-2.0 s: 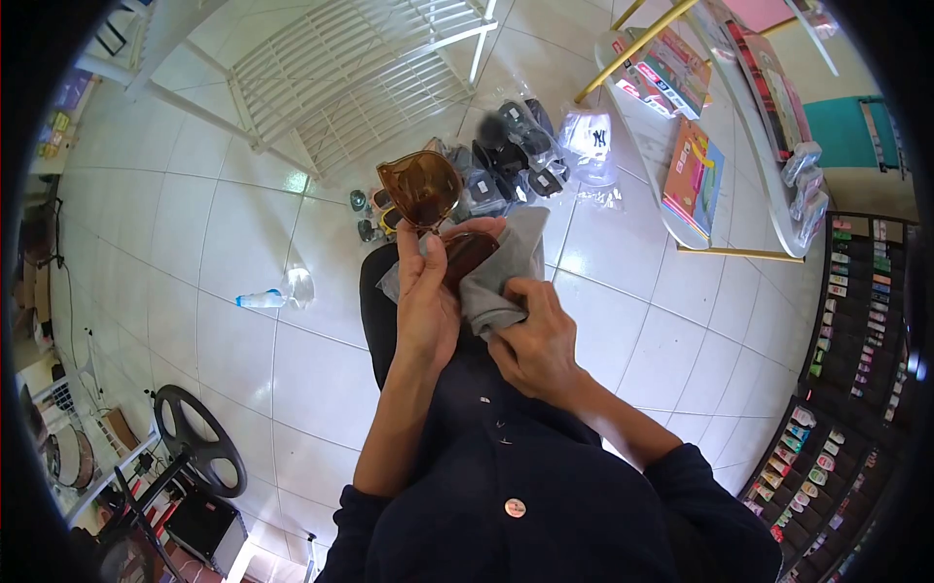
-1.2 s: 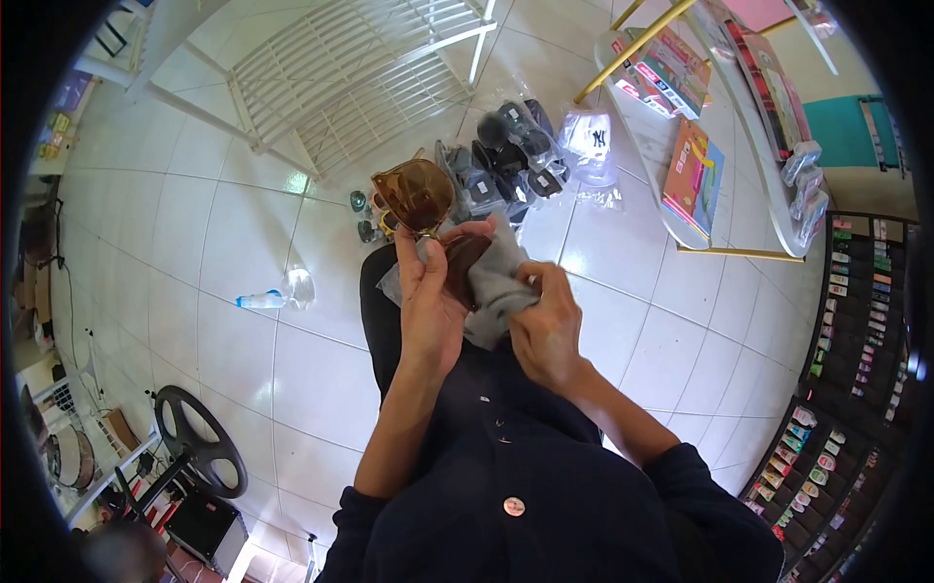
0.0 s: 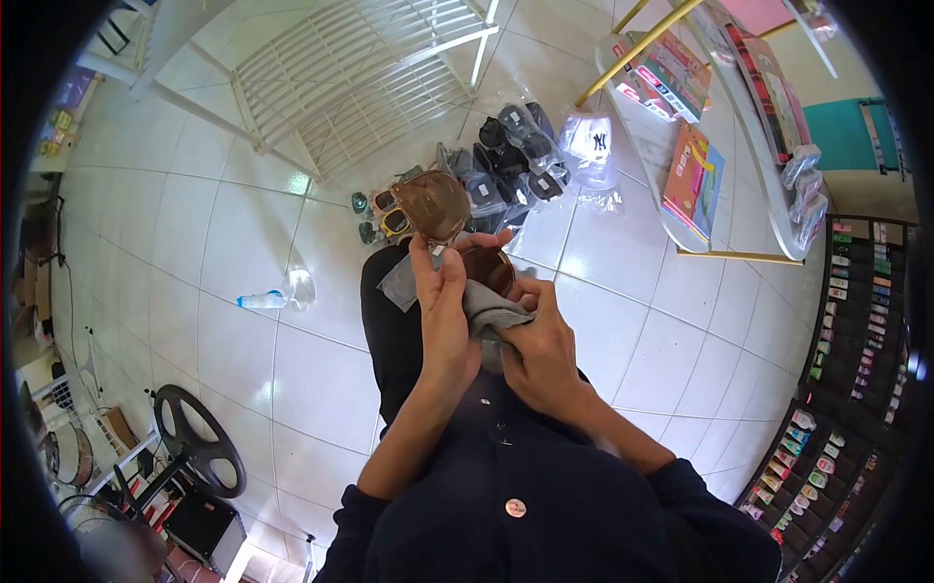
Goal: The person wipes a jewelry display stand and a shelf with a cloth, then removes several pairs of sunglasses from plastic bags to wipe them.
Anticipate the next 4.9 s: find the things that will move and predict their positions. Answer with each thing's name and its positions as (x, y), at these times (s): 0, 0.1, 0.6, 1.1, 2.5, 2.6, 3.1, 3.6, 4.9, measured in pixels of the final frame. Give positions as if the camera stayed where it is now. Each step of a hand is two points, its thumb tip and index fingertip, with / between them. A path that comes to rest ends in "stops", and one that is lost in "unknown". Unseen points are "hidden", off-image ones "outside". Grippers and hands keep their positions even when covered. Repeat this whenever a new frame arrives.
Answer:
brown tinted sunglasses: (454, 240) (453, 244) (464, 208) (375, 259) (414, 266) (424, 267) (520, 280) (540, 270) (554, 260)
grey cleaning cloth: (493, 313) (505, 303) (487, 247) (527, 324) (498, 311) (500, 309) (543, 327) (537, 303) (537, 291)
clear plastic sleeve: (401, 281) (401, 281) (401, 281) (401, 281) (401, 281) (401, 281) (401, 281) (401, 281) (399, 258)
left hand: (450, 249)/(449, 219) (448, 249)/(447, 219) (470, 258)/(450, 220) (321, 243)/(370, 214) (423, 258)/(422, 220) (431, 257)/(428, 218) (498, 294)/(493, 244) (462, 227)/(444, 181) (464, 293)/(464, 258)
right hand: (517, 335)/(500, 313) (521, 325)/(506, 302) (506, 287)/(488, 251) (569, 290)/(568, 260) (500, 341)/(490, 320) (502, 338)/(493, 317) (568, 282)/(549, 274) (548, 263)/(546, 257) (567, 251)/(562, 246)

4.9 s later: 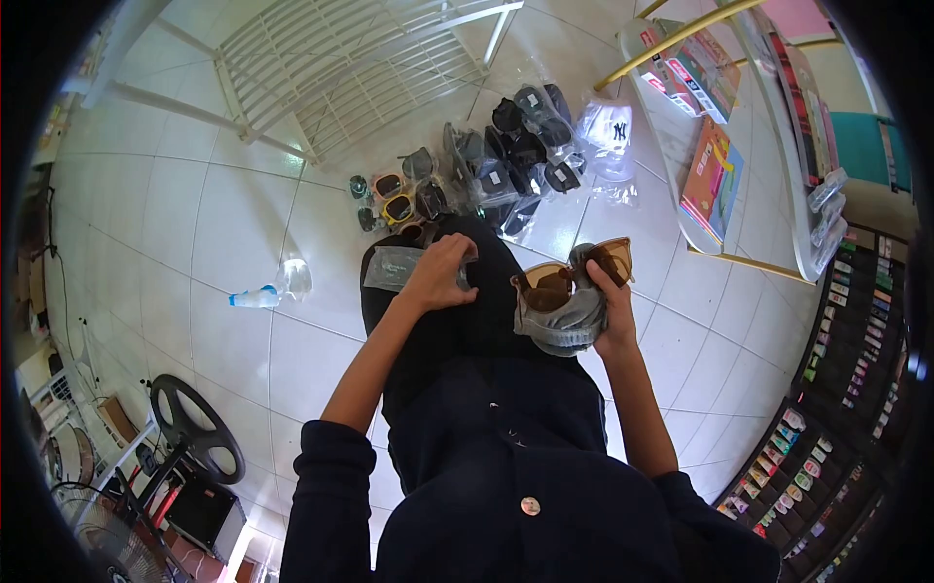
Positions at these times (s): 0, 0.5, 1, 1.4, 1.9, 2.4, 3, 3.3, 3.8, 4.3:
brown tinted sunglasses: (575, 271) (549, 274) (524, 277) (416, 264) (455, 299) (535, 288) (547, 289) (515, 325) (516, 355) (512, 360)
grey cleaning cloth: (563, 321) (540, 327) (516, 334) (479, 342) (458, 359) stops
clear plastic sleeve: (407, 268) (415, 252) (412, 252) (412, 252) (412, 252) (405, 229) (408, 233) (455, 286) (474, 321) (478, 327)
left hand: (473, 293)/(473, 256) (484, 290)/(470, 266) (493, 291)/(492, 279) (395, 288)/(395, 276) (457, 305)/(451, 264) (434, 278)/(482, 246) (448, 281)/(469, 227) (474, 312)/(484, 247) (460, 333)/(500, 291) (471, 325)/(507, 305)

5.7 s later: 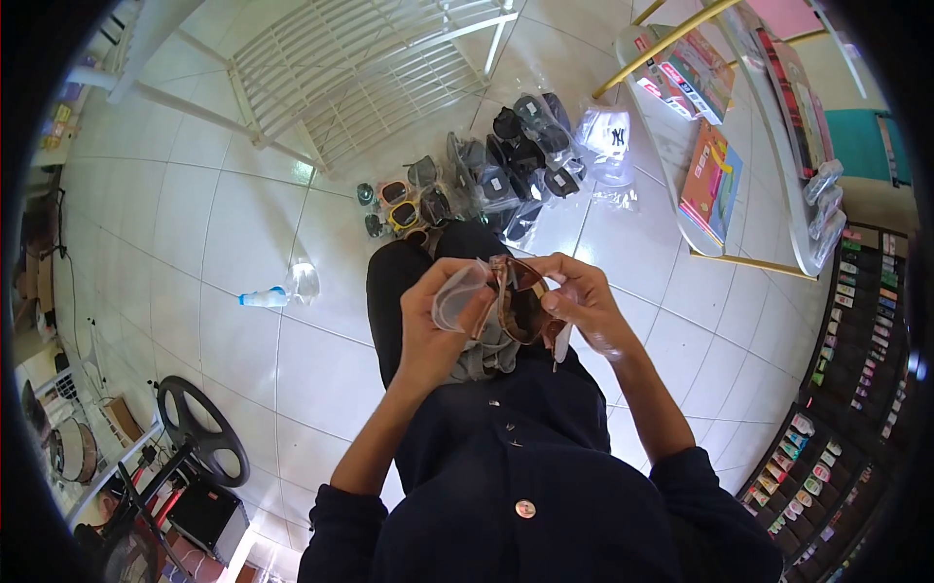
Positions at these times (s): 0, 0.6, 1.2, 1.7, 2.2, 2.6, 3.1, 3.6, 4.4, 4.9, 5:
brown tinted sunglasses: (531, 303) (535, 296) (570, 299) (568, 299) (558, 326) (561, 329) (551, 332) (528, 312) (505, 329) (496, 289) (498, 290)
clear plastic sleeve: (460, 297) (411, 289) (439, 295) (427, 304) (414, 318) (430, 323) (454, 327) (454, 323) (450, 327) (473, 301) (474, 304)
left hand: (493, 292)/(484, 276) (470, 290)/(450, 262) (471, 299)/(438, 259) (470, 305)/(445, 261) (478, 317)/(464, 267) (488, 345)/(478, 286) (509, 349)/(500, 294) (514, 329)/(501, 281) (516, 370)/(526, 310) (524, 328)/(516, 263) (527, 325)/(513, 259)
right hand: (547, 294)/(524, 279) (546, 292)/(525, 271) (579, 281)/(564, 261) (569, 287)/(561, 269) (554, 316)/(549, 308) (550, 313)/(542, 306) (528, 312)/(532, 312) (544, 304)/(540, 289) (522, 337)/(501, 323) (517, 310)/(497, 285) (524, 305)/(510, 278)

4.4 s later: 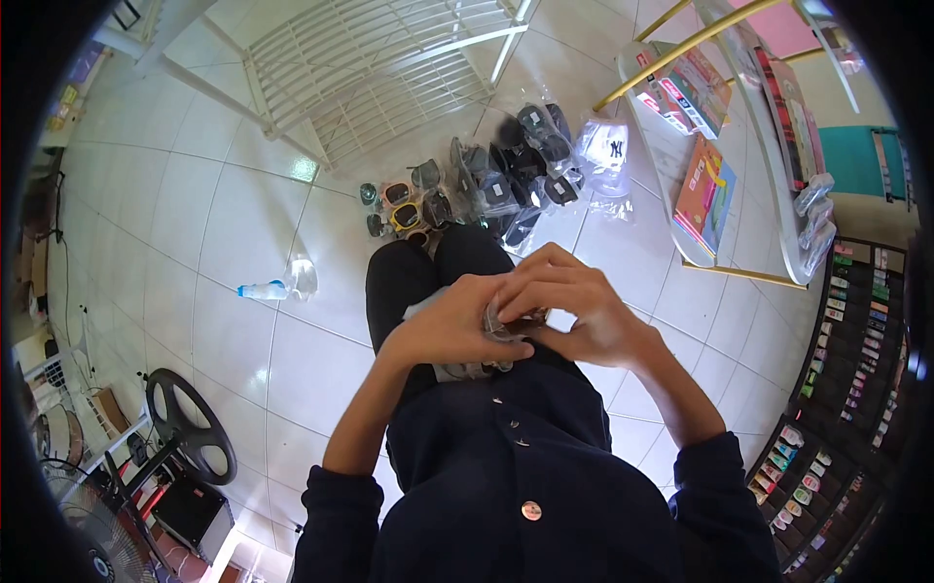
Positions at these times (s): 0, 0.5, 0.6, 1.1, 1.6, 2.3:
brown tinted sunglasses: (511, 321) (505, 281) (507, 281) (516, 295) (491, 338) (494, 317)
clear plastic sleeve: (460, 316) (487, 285) (489, 285) (489, 292) (482, 338) (500, 286)
left hand: (520, 362)/(530, 305) (530, 319)/(524, 257) (534, 315)/(522, 252) (546, 327)/(540, 255) (509, 329)/(507, 324) (510, 307)/(508, 306)
right hand: (528, 328)/(510, 312) (526, 300)/(510, 273) (533, 295)/(523, 266) (547, 317)/(529, 301) (532, 355)/(515, 351) (521, 308)/(530, 295)

